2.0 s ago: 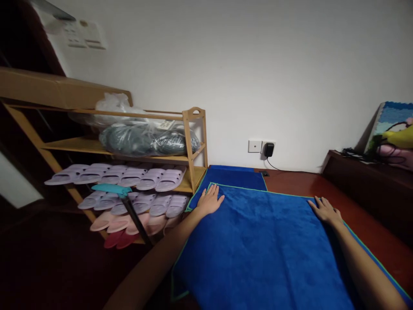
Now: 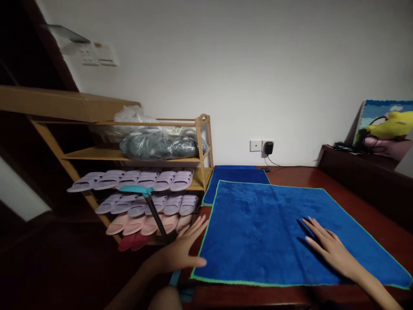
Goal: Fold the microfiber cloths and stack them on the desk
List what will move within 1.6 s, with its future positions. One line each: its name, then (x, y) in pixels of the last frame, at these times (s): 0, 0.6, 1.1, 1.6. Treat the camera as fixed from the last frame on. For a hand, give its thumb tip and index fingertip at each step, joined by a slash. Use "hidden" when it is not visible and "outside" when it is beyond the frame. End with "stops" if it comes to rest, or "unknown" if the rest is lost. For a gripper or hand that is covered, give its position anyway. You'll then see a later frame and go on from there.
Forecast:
left hand: (205, 257)/(211, 221) (226, 250)/(230, 224) (226, 258)/(233, 229) (230, 253)/(235, 227)
right hand: (307, 238)/(302, 218) (307, 247)/(304, 224) (359, 248)/(348, 238) unknown

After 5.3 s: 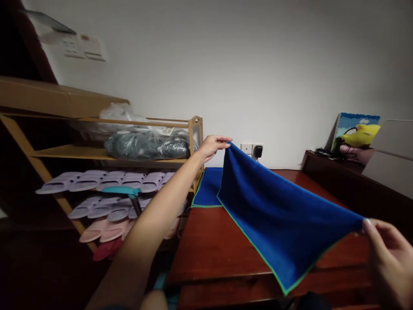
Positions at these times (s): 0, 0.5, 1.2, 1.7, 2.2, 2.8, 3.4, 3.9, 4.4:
blue microfiber cloth with green trim: (284, 215) (272, 201) (261, 186) (263, 193) (257, 218) (253, 248) (250, 241) stops
left hand: (231, 146)/(232, 141) (211, 153)/(211, 148) (204, 146)/(204, 144) (195, 149)/(193, 149) (166, 162)/(166, 159) (203, 198)/(199, 200) (205, 194)/(203, 197) (207, 194)/(207, 195) (223, 197)/(225, 191)
right hand: (362, 224)/(362, 224) (345, 177)/(351, 170) (335, 166)/(341, 159) (351, 166)/(353, 161) (369, 175)/(377, 167) (301, 202)/(301, 199) (285, 197)/(285, 199) (280, 196)/(278, 198) (266, 195)/(265, 189)

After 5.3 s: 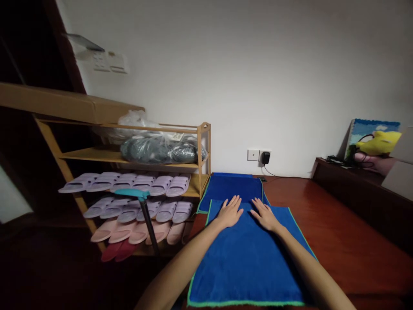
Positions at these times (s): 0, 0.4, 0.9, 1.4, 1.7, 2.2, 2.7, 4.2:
blue microfiber cloth with green trim: (250, 251) (251, 248) (256, 246) (253, 246) (253, 245) (254, 248) (258, 252) (236, 247)
left hand: (242, 208)/(242, 198) (229, 207)/(228, 197) (225, 207)/(221, 197) (229, 209)/(227, 198) (217, 200)/(218, 193) (219, 202)/(217, 198) (213, 209)/(213, 208) (196, 199)/(194, 201)

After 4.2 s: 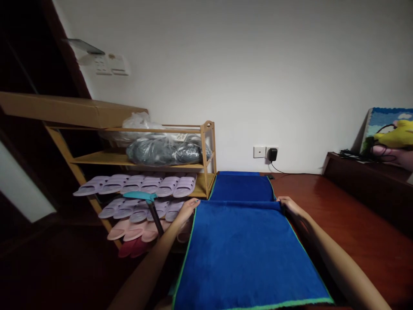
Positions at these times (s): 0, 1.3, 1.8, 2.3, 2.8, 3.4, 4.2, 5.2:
blue microfiber cloth with green trim: (245, 251) (247, 249) (253, 222) (253, 201) (252, 185) (250, 189) (246, 196) (244, 197)
left hand: (203, 202)/(200, 204) (203, 194)/(201, 195) (206, 179)/(203, 182) (203, 159)/(202, 164) (205, 151)/(203, 155) (219, 162)/(217, 157) (222, 176)/(220, 167) (233, 187)/(229, 182)
right hand: (281, 205)/(279, 206) (292, 199)/(297, 202) (303, 187)/(306, 188) (311, 171)/(313, 170) (308, 163)/(308, 161) (287, 166)/(292, 164) (267, 176)/(270, 172) (253, 188)/(255, 181)

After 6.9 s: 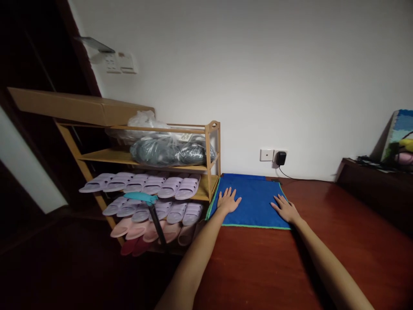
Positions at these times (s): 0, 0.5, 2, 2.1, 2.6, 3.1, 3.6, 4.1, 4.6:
blue microfiber cloth with green trim: (251, 200) (251, 200) (252, 200) (253, 200) (254, 207) (267, 240) (272, 272) (274, 285) (273, 297)
folded dark blue microfiber cloth: hidden hidden hidden hidden hidden (259, 197) (265, 208) (266, 214) (274, 218)
right hand: (272, 203)/(275, 196) (260, 208)/(262, 198) (288, 224)/(288, 212) (288, 224)/(288, 213) (296, 236)/(297, 223) (331, 298)/(326, 268) outside outside outside

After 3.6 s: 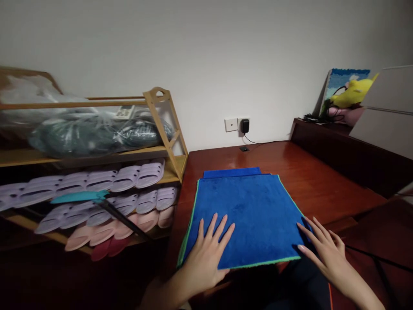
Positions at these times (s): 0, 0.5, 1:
blue microfiber cloth with green trim: (242, 218) (243, 225) (243, 233)
folded dark blue microfiber cloth: (231, 173) (232, 177) (240, 179)
left hand: (228, 271)/(236, 226) (209, 269)/(237, 239) (214, 270)/(236, 248)
right hand: (299, 248)/(296, 225) (315, 246)/(312, 236) (300, 248)/(289, 236)

